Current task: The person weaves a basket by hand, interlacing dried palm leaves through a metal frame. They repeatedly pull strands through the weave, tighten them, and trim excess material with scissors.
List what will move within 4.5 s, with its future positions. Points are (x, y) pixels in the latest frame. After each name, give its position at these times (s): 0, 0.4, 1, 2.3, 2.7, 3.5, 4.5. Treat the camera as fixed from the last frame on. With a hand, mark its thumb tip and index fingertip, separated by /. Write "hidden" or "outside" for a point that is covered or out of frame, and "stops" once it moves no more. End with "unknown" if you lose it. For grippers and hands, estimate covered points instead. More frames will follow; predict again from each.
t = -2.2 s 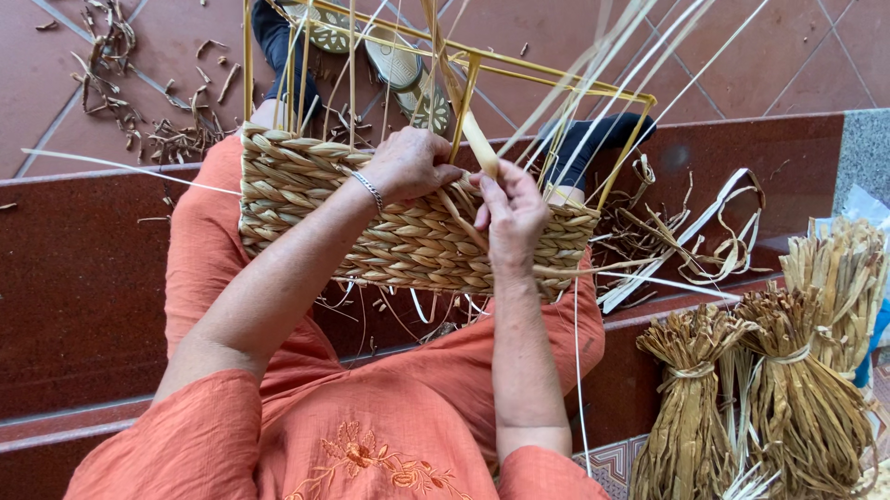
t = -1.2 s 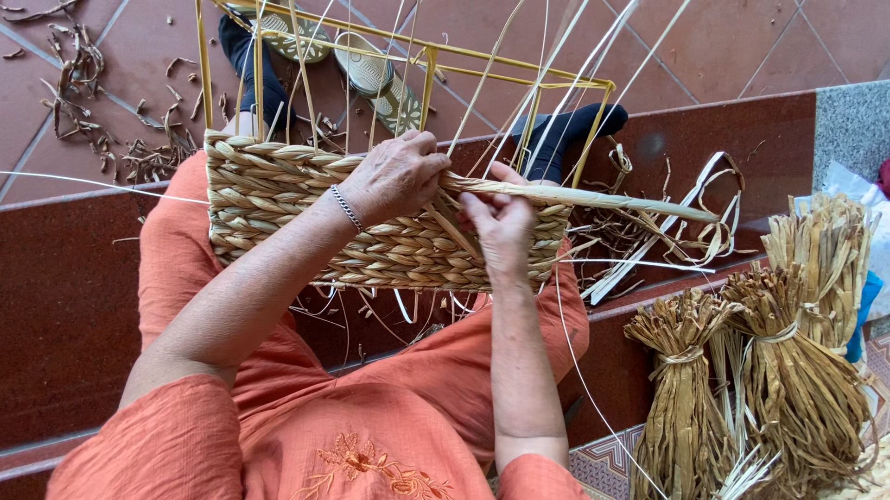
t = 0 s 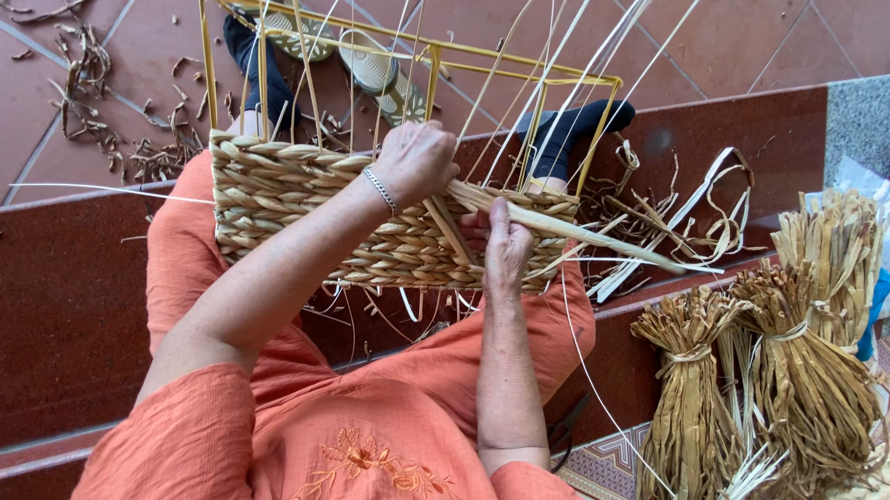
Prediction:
left hand: (453, 168)/(435, 164) (433, 160)/(445, 155) (448, 207)/(438, 179) (453, 171)/(466, 171) (472, 206)/(455, 187) (459, 160)/(454, 150) (474, 204)/(476, 184)
right hand: (497, 203)/(478, 213) (448, 230)/(468, 193) (478, 177)/(482, 177) (494, 220)/(508, 219) (520, 153)/(522, 156) (480, 182)/(500, 178) (517, 160)/(523, 158)

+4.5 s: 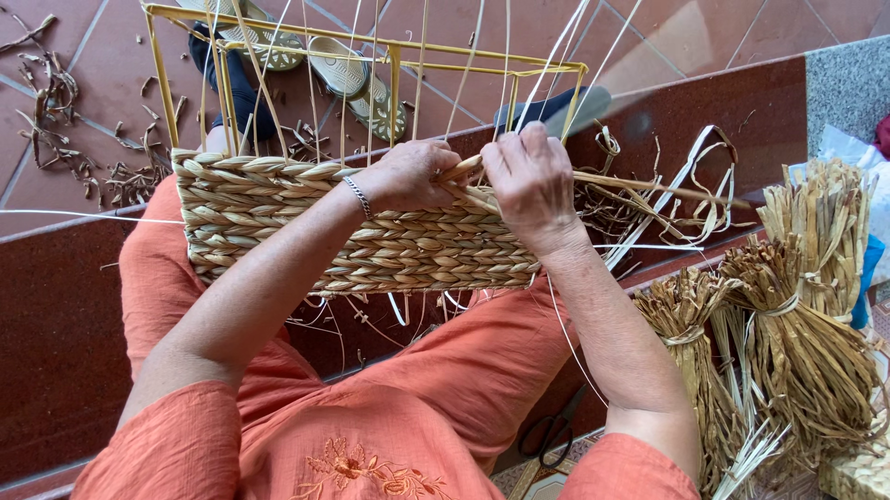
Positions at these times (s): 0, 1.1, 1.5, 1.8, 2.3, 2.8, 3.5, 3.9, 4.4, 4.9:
woven basket on yellow metal frame: (362, 197) (366, 194) (388, 188) (384, 189) (365, 196) (363, 195) (358, 194) (362, 196) (360, 196) (355, 195)
long tan dried leaf strand: (643, 205) (643, 205) (643, 205) (656, 205) (676, 168) (554, 195) (563, 179) hidden hidden hidden
left hand: (452, 203)/(453, 184) (442, 164)/(445, 149) (441, 168)/(443, 152) (442, 169)/(442, 153) (441, 188)/(439, 187) (438, 202)/(437, 200) (448, 165)/(456, 153) (457, 191)/(457, 181) (476, 181)/(475, 169) (467, 164)/(464, 151)
right hand: (489, 156)/(495, 154) (582, 179)/(578, 192) (604, 206)/(592, 191) (630, 178)/(627, 176) (658, 166)/(657, 161) (460, 181)/(470, 181) (492, 212)/(503, 201) (505, 157)/(507, 150) (504, 175)/(513, 174) (493, 188)/(512, 191)

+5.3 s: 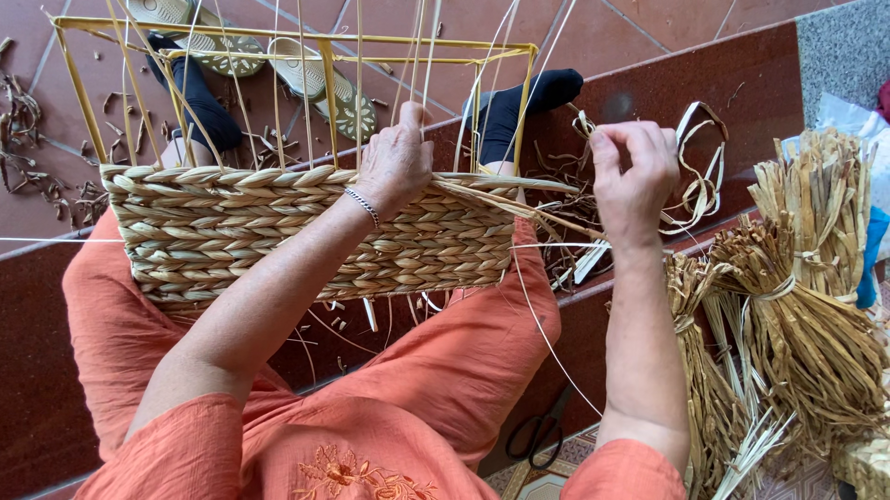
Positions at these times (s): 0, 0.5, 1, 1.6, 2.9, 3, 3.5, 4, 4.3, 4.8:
woven basket on yellow metal frame: (309, 201) (308, 202) (307, 202) (307, 201) (310, 202) (309, 202) (312, 199) (315, 200) (334, 197) (376, 183)
left hand: (422, 141)/(419, 116) (446, 162)/(455, 163) (468, 187)/(453, 173) (451, 159)/(445, 150) (469, 174)/(478, 167) (467, 189)/(472, 176) (486, 165)/(478, 159) (462, 166)/(455, 159) (467, 155)/(465, 143) (459, 163)/(460, 152)
right hand: (572, 140)/(576, 145) (489, 198)/(487, 183) (488, 169)/(494, 164) (472, 180)/(491, 180) (521, 157)/(530, 152) (515, 147)/(522, 145) (512, 171)/(521, 169) (485, 182)/(515, 190) (556, 162)/(540, 193) (604, 181)/(600, 165)

